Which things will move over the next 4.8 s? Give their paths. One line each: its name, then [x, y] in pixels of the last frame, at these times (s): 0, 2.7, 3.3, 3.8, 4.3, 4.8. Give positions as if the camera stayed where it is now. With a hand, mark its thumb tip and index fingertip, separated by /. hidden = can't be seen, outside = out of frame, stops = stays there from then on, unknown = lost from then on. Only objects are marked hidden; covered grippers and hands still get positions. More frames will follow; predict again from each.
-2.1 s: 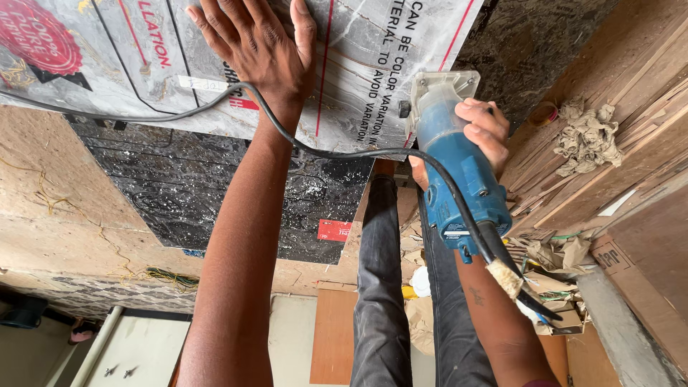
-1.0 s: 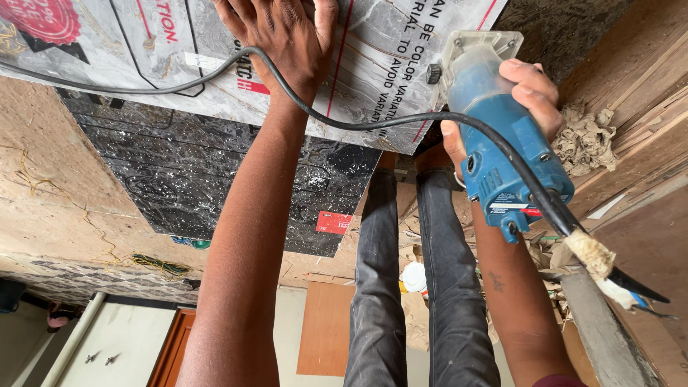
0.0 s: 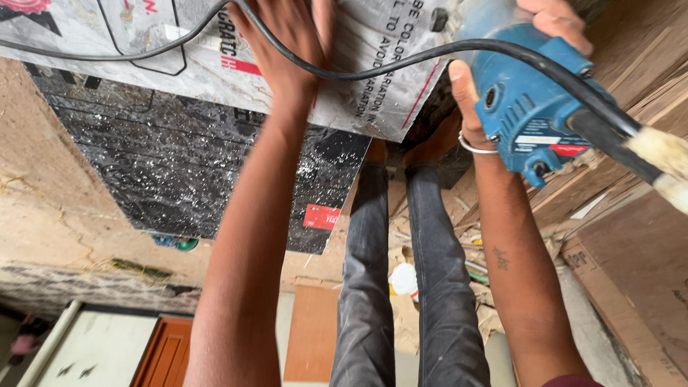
blue corded trim router: [527, 86] outside outside outside outside outside
right hand: [458, 68]/[517, 40] outside outside outside outside outside

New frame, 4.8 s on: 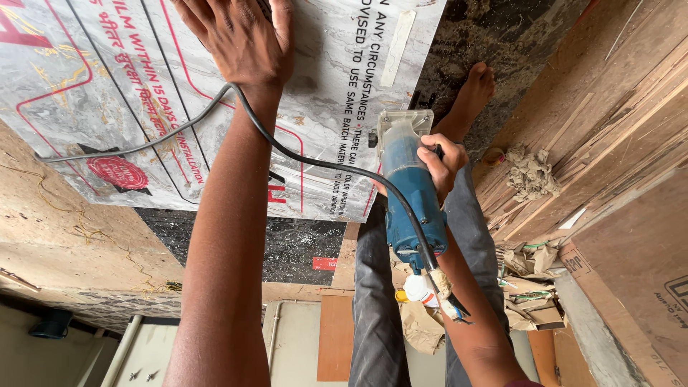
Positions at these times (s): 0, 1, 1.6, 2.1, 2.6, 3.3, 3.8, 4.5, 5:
blue corded trim router: [412, 190] [420, 170] [427, 161] [432, 151] [437, 138] [447, 116] [457, 104] [464, 91] [470, 80]
right hand: [373, 175]/[419, 149] [379, 151]/[429, 126] [428, 133]/[440, 111] [396, 125]/[443, 97] [383, 126]/[451, 81] [387, 106]/[461, 56] [392, 89]/[470, 37] [398, 83]/[475, 24] [398, 75]/[485, 6]

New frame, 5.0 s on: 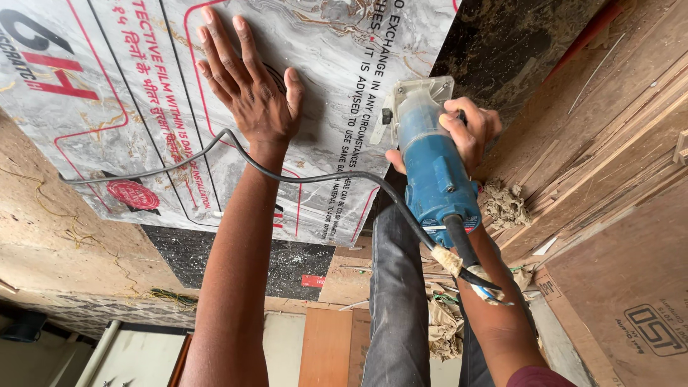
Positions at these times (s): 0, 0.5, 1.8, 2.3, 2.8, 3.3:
blue corded trim router: [433, 161] [439, 151] [455, 134] [463, 145] [462, 148] [455, 138]
left hand: [289, 65]/[235, 25] [292, 65]/[237, 26] [389, 174]/[352, 148] [362, 233]/[356, 222] [375, 203]/[372, 196] [376, 210]/[368, 213]
right hand: [381, 148]/[443, 116] [390, 140]/[448, 103] [401, 129]/[462, 89] [386, 144]/[444, 103] [392, 151]/[457, 104] [398, 147]/[466, 97]

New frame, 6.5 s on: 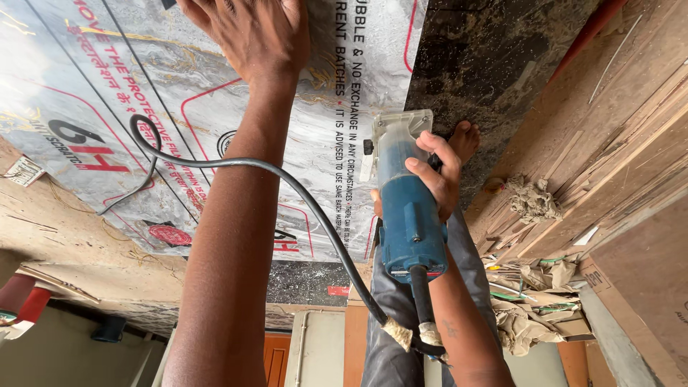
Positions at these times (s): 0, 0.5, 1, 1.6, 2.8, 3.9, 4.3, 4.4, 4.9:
blue corded trim router: [407, 199] [408, 193] [412, 189] [413, 181] [418, 158] [430, 120] [437, 100] [440, 100] [456, 77]
right hand: [367, 185]/[409, 159] [372, 179]/[416, 158] [372, 171]/[425, 149] [367, 165]/[419, 139] [365, 139]/[432, 106] [369, 106]/[445, 54] [371, 86]/[446, 28] [372, 81]/[447, 23] [377, 56]/outside

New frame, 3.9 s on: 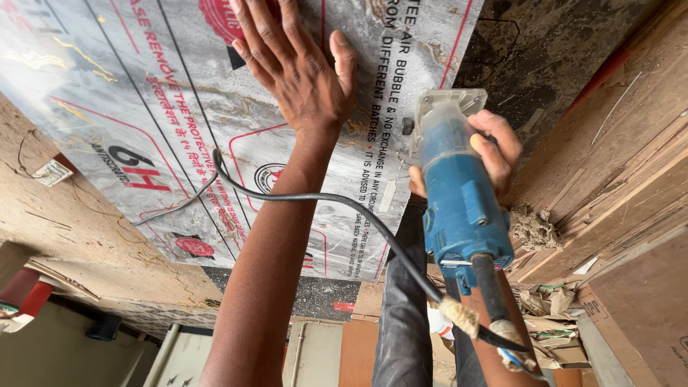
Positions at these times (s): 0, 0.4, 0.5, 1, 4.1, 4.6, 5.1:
blue corded trim router: [460, 185] [468, 172] [470, 172] [486, 157] [419, 269] [416, 267] [422, 256]
right hand: [406, 164]/[477, 138] [410, 149]/[481, 121] [411, 147]/[482, 118] [418, 128]/[495, 89] [392, 280]/[416, 244] [389, 257]/[421, 242] [392, 243]/[427, 228]

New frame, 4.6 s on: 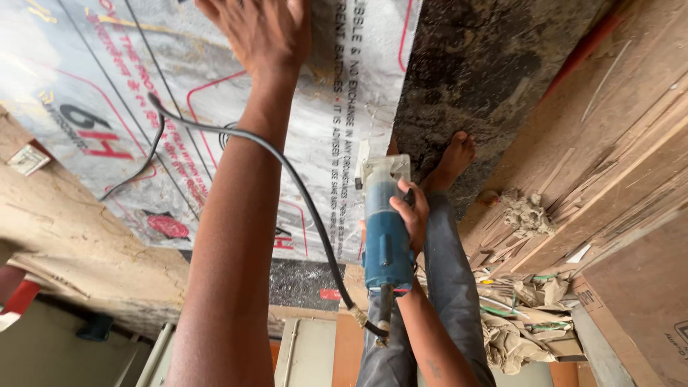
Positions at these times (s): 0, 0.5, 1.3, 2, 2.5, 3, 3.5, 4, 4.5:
blue corded trim router: [386, 227] [390, 212] [428, 108] [450, 43] [455, 12] outside outside outside outside
right hand: [358, 218]/[390, 198] [360, 201]/[395, 180] [368, 94]/[431, 58] [384, 28]/outside [383, 6]/outside outside outside outside outside

